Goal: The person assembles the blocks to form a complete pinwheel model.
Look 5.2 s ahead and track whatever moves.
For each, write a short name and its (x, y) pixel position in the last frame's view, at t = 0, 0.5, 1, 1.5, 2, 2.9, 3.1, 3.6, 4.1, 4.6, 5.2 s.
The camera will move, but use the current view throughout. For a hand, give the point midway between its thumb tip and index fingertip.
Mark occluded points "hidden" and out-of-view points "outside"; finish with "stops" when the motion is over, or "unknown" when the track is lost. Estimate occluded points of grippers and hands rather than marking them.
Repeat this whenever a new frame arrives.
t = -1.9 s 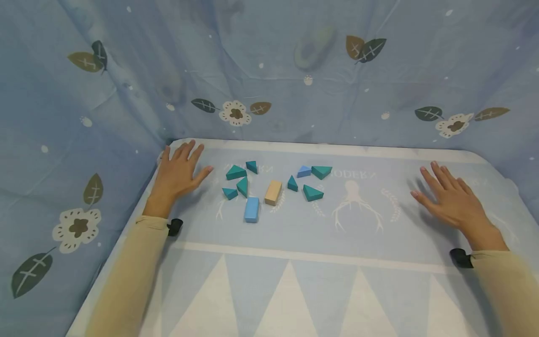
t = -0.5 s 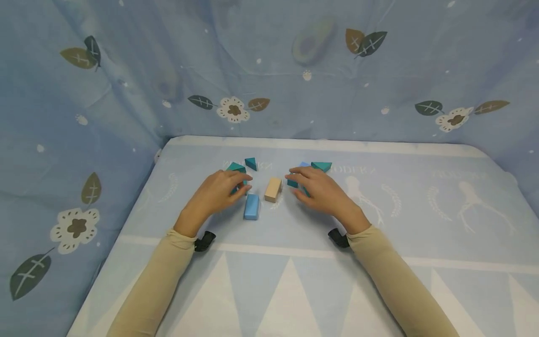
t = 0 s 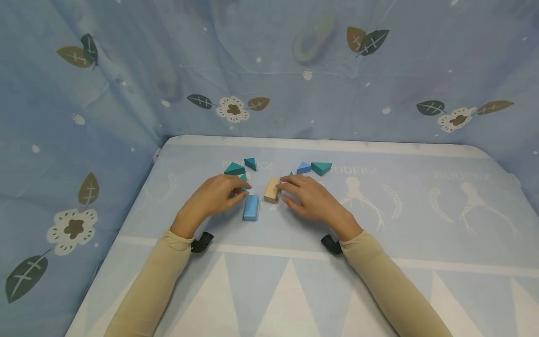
light blue rectangular block: (251, 208) (252, 208) (252, 207) (254, 210) (256, 209) (262, 209) (265, 209) stops
left hand: (247, 193) (253, 208) (251, 208) (252, 211) (254, 210) (258, 212) (260, 212) (263, 211) (264, 210) (264, 210) (267, 206)

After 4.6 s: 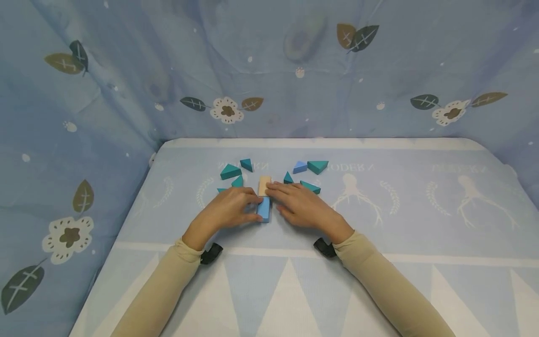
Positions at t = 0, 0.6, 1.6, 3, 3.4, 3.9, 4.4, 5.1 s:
small dark teal triangular block: (288, 179) (288, 180) (286, 179) (270, 171) (267, 170) stops
right hand: (269, 199) (286, 184) (284, 187) (271, 177) (268, 178) (263, 179) stops

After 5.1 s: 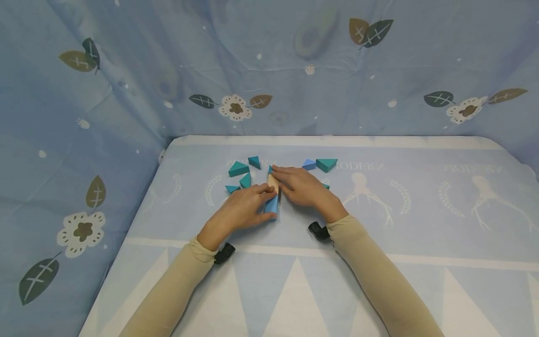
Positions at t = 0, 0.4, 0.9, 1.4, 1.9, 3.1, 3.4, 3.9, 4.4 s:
large teal triangular block: (326, 186) (326, 186) (326, 186) (326, 186) (310, 190) (303, 184) (302, 183) (300, 178) (298, 177)
right hand: (272, 178) (290, 172) (291, 173) (298, 172) (312, 189) (305, 194) (304, 192) (303, 187) (299, 184)

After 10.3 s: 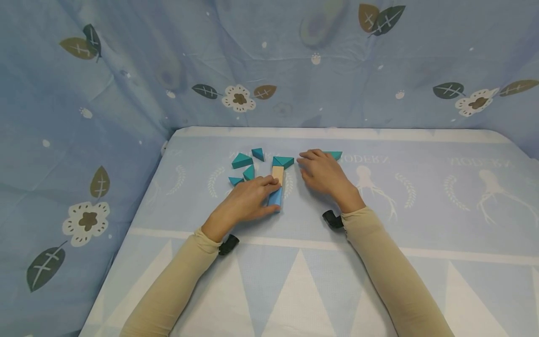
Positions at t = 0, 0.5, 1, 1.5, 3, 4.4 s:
small light blue triangular block: hidden hidden hidden (307, 159) (305, 155) (297, 151)
right hand: (297, 165) (297, 166) (295, 166) (302, 161) (302, 159) (293, 154)

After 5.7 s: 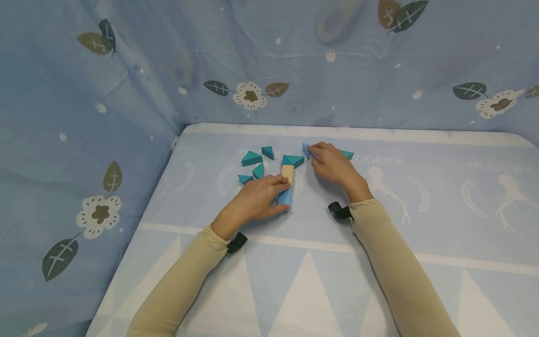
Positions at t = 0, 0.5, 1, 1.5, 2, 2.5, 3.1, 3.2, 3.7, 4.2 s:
small light blue triangular block: (307, 151) (304, 149) (301, 149) (299, 149) (296, 150) (294, 151) (289, 152) stops
right hand: (308, 152) (305, 152) (298, 155) (295, 156) (293, 158) (292, 158) (287, 159) (286, 159) (285, 160) (284, 163)

